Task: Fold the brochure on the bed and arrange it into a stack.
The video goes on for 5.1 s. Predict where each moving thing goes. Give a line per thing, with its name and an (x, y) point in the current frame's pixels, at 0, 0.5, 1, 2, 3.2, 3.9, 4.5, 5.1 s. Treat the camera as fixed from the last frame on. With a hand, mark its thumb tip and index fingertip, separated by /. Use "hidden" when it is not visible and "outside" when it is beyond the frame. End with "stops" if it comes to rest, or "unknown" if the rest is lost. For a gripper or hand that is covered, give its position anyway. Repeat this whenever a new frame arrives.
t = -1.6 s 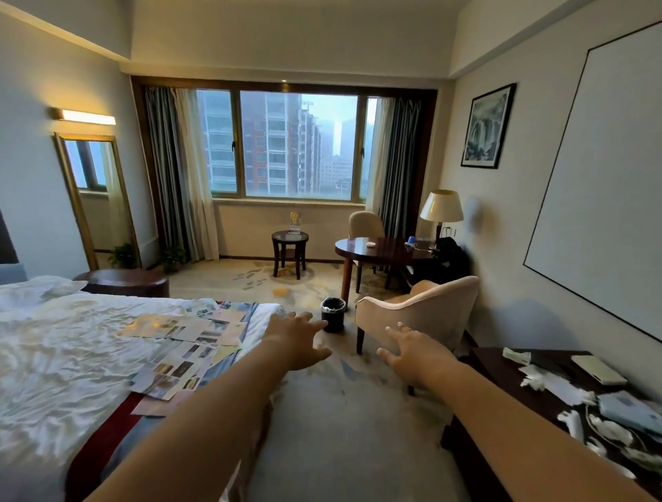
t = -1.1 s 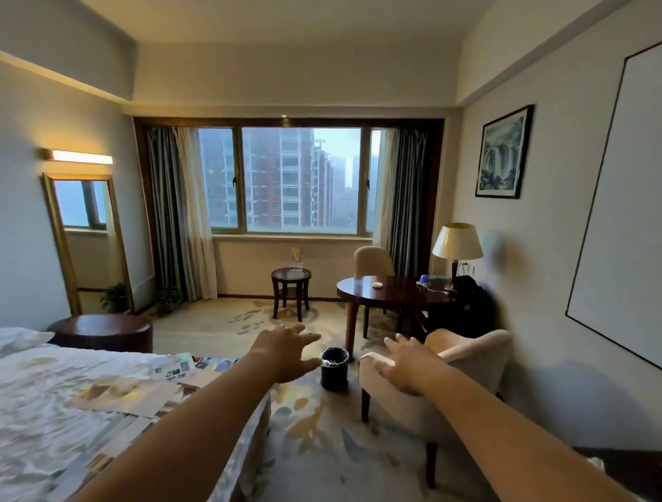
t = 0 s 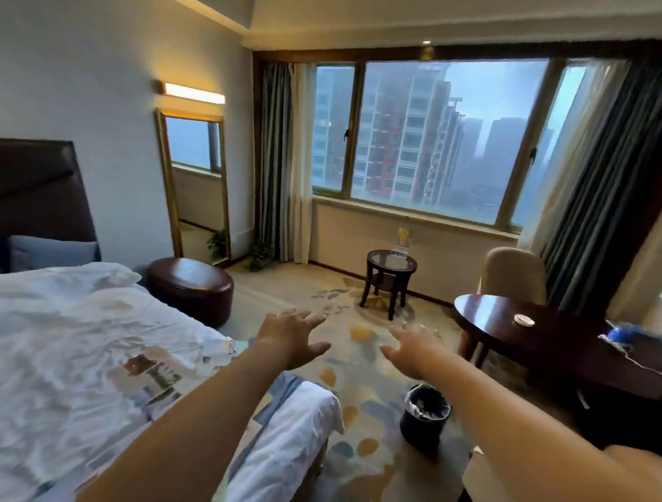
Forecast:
pink brochure with red monument cover: (155, 383) (155, 383) (155, 383) (155, 383) (146, 412) (162, 445) (166, 452) (166, 460)
left hand: (330, 342)/(324, 311) (162, 318)/(142, 304) (105, 391)/(78, 384) (148, 468)/(139, 462) (138, 500)/(110, 499) outside outside outside
right hand: (380, 344)/(390, 328) (190, 309)/(186, 294) (127, 367)/(115, 356) (174, 447)/(168, 437) (153, 470)/(142, 458) outside outside/(131, 495) outside

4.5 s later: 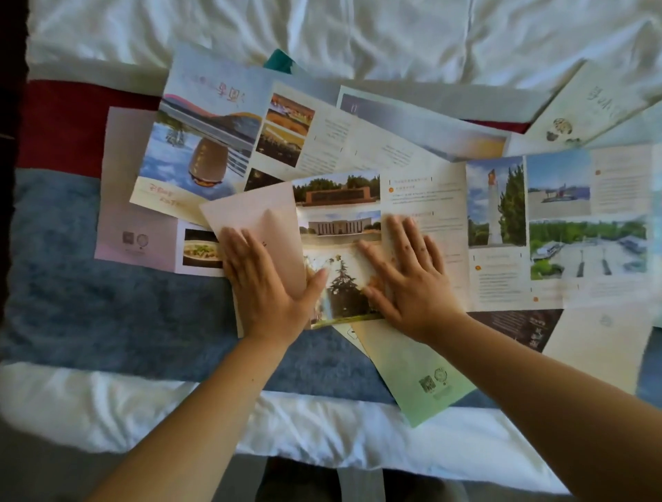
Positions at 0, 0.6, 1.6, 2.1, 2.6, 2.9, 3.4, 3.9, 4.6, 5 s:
pink brochure with red monument cover: (460, 238) (449, 237) (452, 242) (428, 238) (422, 232) (427, 240) (465, 245) (507, 248) (460, 261) (360, 256)
left hand: (322, 267)/(244, 231) (302, 237)/(242, 191) (289, 226)/(243, 184) (273, 213)/(223, 175) (290, 226)/(253, 184) (276, 234)/(247, 184) (338, 226)/(317, 177) (423, 232)/(393, 184) (394, 245)/(367, 196) (266, 251)/(235, 205)
right hand: (369, 285)/(369, 237) (335, 258)/(341, 211) (328, 232)/(342, 188) (312, 214)/(320, 173) (284, 234)/(284, 190) (301, 235)/(301, 196) (415, 261)/(434, 214) (441, 265)/(443, 227) (447, 288)/(461, 242) (354, 293)/(361, 242)

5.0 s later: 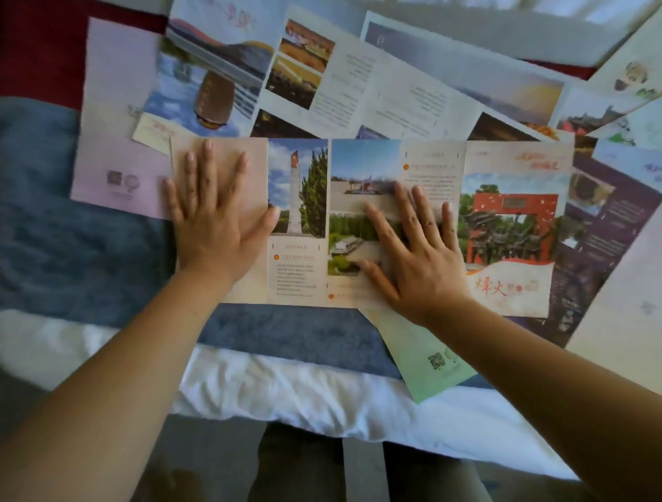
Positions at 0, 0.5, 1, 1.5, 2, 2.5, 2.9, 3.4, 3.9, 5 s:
pink brochure with red monument cover: (372, 223) (353, 214) (382, 210) (418, 218) (432, 215) (435, 214) (435, 217) (420, 218) (401, 212) (233, 209)
left hand: (271, 207)/(237, 152) (274, 206)/(225, 152) (323, 197)/(283, 142) (380, 190)/(348, 141) (418, 187)/(378, 137) (441, 207)/(406, 155) (432, 208)/(391, 155) (414, 233)/(353, 181) (403, 240)/(346, 179) (231, 238)/(213, 191)
right hand: (366, 258)/(377, 202) (342, 242)/(354, 188) (421, 213)/(417, 161) (457, 230)/(482, 179) (456, 231)/(482, 181) (456, 229)/(483, 181) (456, 229)/(484, 181) (441, 223)/(466, 176) (417, 218)/(439, 172) (260, 253)/(255, 206)

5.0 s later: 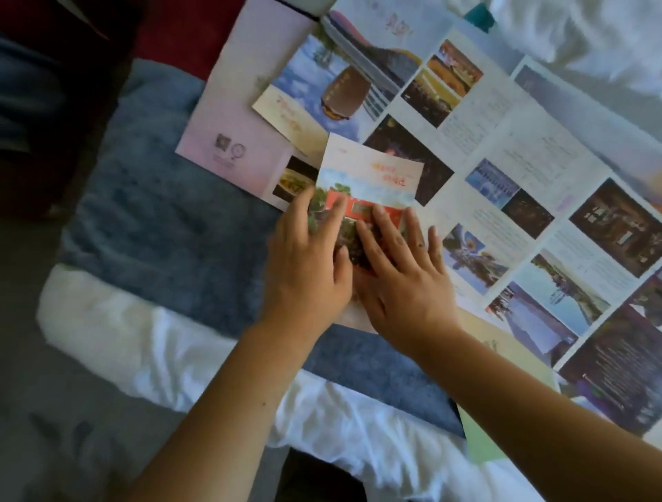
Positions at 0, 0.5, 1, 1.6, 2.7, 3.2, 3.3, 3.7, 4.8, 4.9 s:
pink brochure with red monument cover: (357, 223) (229, 228) (170, 245) (176, 252) (159, 261) stops
beige brochure with brown jar and blue sky cover: (507, 202) (507, 202) (507, 202) (507, 202) (504, 261) (528, 265) (529, 263) (513, 259) (443, 284) (444, 278)
left hand: (339, 251)/(336, 199) (224, 247)/(218, 214) (172, 275)/(153, 234) (184, 273)/(182, 236) (522, 261)/(541, 208) (483, 250)/(496, 207) (448, 234)/(449, 180) (404, 228)/(375, 169) (416, 122)/(420, 71) (449, 153)/(456, 105)
right hand: (361, 272)/(367, 223) (233, 272)/(244, 233) (191, 293)/(199, 243) (207, 283)/(198, 231) (590, 295)/(602, 245) (558, 288)/(578, 238) (530, 282)/(546, 234) (454, 268)/(475, 221) (465, 279)/(453, 230) (466, 272)/(455, 224)

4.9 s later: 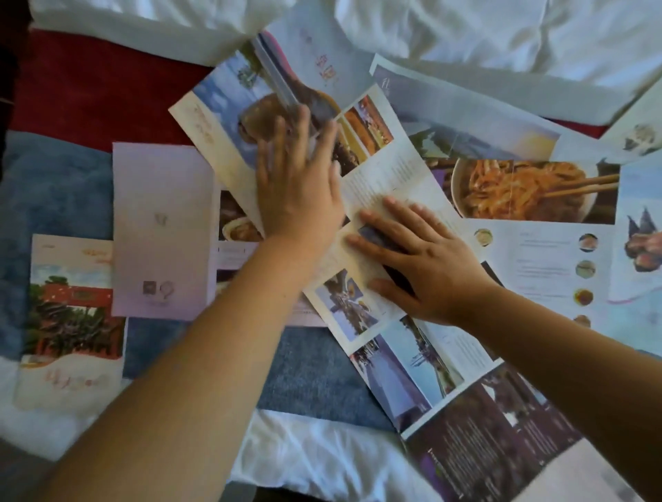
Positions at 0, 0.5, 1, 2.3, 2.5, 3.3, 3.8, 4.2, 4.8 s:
beige brochure with brown jar and blue sky cover: (388, 274) (388, 254) (390, 230) (413, 258) (432, 256) (442, 250) (477, 251) (503, 262) (510, 260)
lavender brochure with food photos: (243, 243) (243, 243) (341, 103) (448, 165) (461, 150) stops
left hand: (332, 165)/(327, 118) (422, 311)/(369, 258) (375, 233)/(370, 173) (310, 267)/(284, 218) (278, 245)/(240, 197) (330, 267)/(303, 206) (366, 266)/(356, 201) (421, 252)/(390, 199) (440, 259)/(419, 209)
right hand: (375, 275)/(357, 230) (374, 250)/(361, 202) (408, 198)/(412, 151) (469, 279)/(491, 224) (490, 279)/(510, 225) (353, 270)/(364, 223) (491, 280)/(501, 226) (488, 283)/(499, 230) (476, 285)/(491, 232)

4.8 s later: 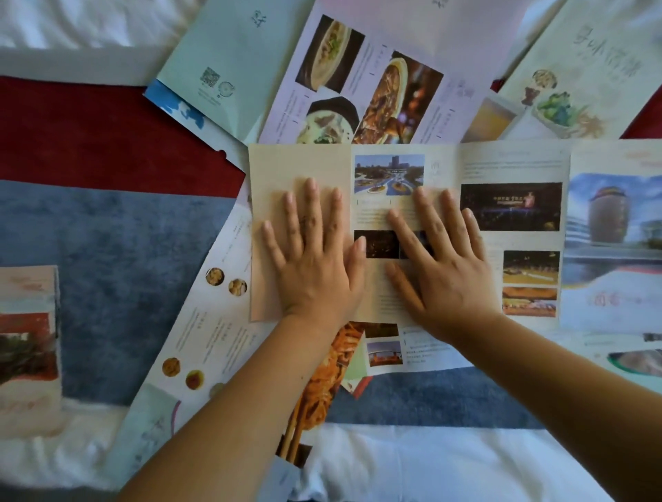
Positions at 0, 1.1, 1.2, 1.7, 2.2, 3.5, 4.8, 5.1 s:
beige brochure with brown jar and blue sky cover: (457, 234) (296, 244) (301, 244) (315, 249) (355, 248) (378, 245) (214, 253) (177, 242)
left hand: (356, 241)/(328, 194) (197, 253)/(154, 201) (201, 251)/(162, 197) (245, 249)/(205, 197) (315, 257)/(275, 198) (382, 257)/(324, 206) (203, 276)/(190, 236) (172, 265)/(149, 225)
right hand: (393, 262)/(401, 207) (306, 269)/(315, 211) (299, 268)/(306, 211) (359, 257)/(362, 219) (386, 270)/(410, 215) (415, 246)/(436, 199) (217, 275)/(220, 226) (252, 248)/(268, 199)

